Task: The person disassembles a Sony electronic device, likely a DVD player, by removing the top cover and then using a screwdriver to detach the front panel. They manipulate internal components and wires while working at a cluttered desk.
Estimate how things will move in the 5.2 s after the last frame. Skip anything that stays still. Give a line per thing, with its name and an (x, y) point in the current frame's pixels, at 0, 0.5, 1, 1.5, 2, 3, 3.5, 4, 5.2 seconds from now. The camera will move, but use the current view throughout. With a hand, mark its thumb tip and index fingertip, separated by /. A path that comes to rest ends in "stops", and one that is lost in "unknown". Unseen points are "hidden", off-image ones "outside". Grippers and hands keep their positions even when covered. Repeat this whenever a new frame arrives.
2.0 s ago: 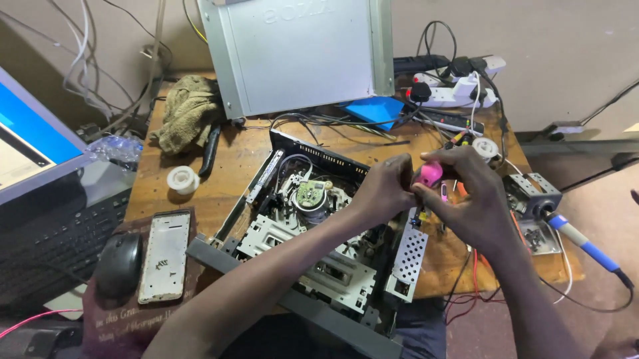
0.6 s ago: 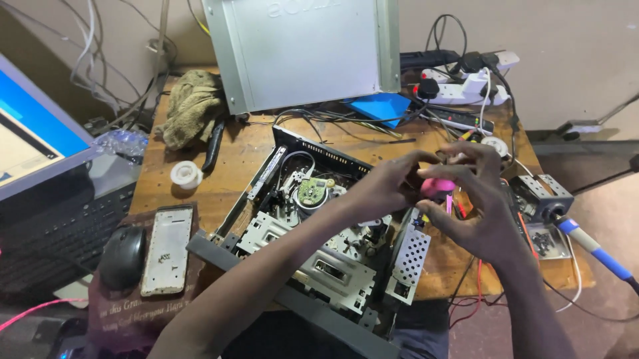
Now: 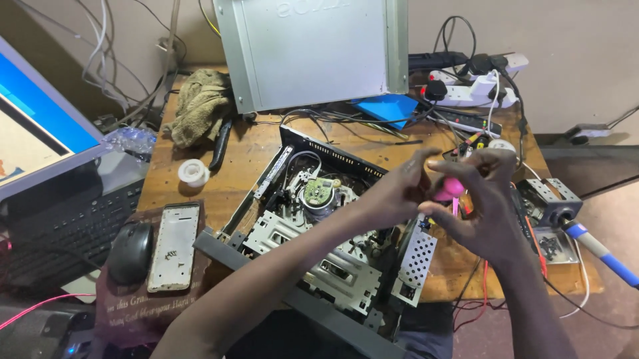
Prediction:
pink-handled screwdriver: (448, 189) (447, 186) (459, 172) (410, 150) (221, 206) (395, 191) (459, 201) stops
power supply module with perforated metal shield: (416, 256) (416, 256) (416, 256) (416, 256) (416, 256) (416, 256) (424, 249) (426, 239) (424, 247)
left hand: (437, 206)/(442, 154) (435, 199)/(442, 189) (408, 204)/(422, 179) (352, 193)/(351, 200) (252, 244)/(254, 224) (189, 231)/(185, 222) (438, 270)/(422, 215) (425, 266)/(423, 227) (435, 274)/(422, 230)
right hand: (427, 205)/(436, 168) (417, 201)/(429, 160) (453, 179)/(487, 146) (418, 149)/(457, 115) (225, 213)/(215, 161) (390, 162)/(402, 113) (443, 189)/(457, 171) (448, 184)/(457, 174) (436, 190)/(450, 183)

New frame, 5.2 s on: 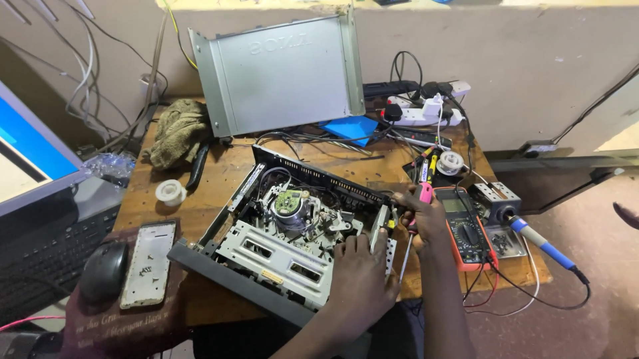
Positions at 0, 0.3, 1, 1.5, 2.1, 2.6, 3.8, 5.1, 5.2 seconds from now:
pink-handled screwdriver: (421, 207) (420, 207) (420, 212) (426, 211) (423, 211) (421, 211) (418, 219) (390, 266) (394, 262)
power supply module with perforated metal shield: (385, 247) (381, 253) (378, 255) (380, 255) (383, 255) (384, 258) (388, 262) (374, 268) (377, 269)
left hand: (396, 271)/(383, 231) (396, 186)/(384, 190) (388, 189)/(383, 194) (390, 187)/(383, 193) (393, 187)/(386, 193) (391, 188)/(389, 192) (389, 192)/(390, 198) (368, 253)/(375, 232) (373, 254)/(375, 227)
right hand: (396, 198)/(408, 191) (399, 191)/(408, 190) (398, 192)/(408, 192) (405, 197)/(413, 196) (401, 197)/(406, 195) (402, 203)/(405, 207) (401, 195)/(408, 207) (365, 276)/(375, 251) (367, 272)/(377, 252)

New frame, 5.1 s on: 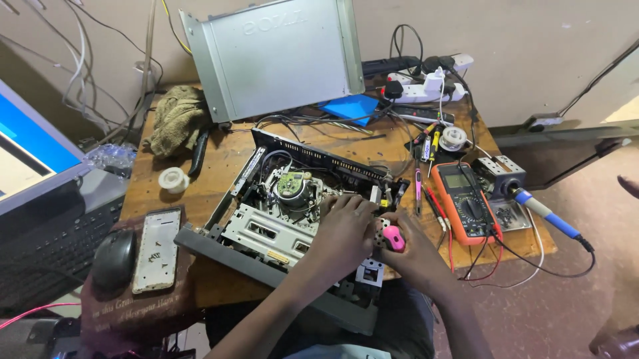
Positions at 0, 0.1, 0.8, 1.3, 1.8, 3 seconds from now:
pink-handled screwdriver: (392, 237) (396, 234) (422, 249) (436, 241) (405, 231) (362, 181)
power supply module with perforated metal shield: (376, 238) (379, 239) (380, 239) (392, 211) (378, 184) (318, 159)
left hand: (370, 226)/(377, 206) (375, 227)/(377, 201) (401, 263)/(378, 188) (393, 234)/(388, 196) (391, 215)/(366, 186) (320, 165)/(301, 130)
right hand: (368, 248)/(377, 224) (370, 244)/(379, 225) (398, 245)/(409, 211) (414, 229)/(414, 208) (372, 232)/(390, 193) (321, 186)/(338, 141)

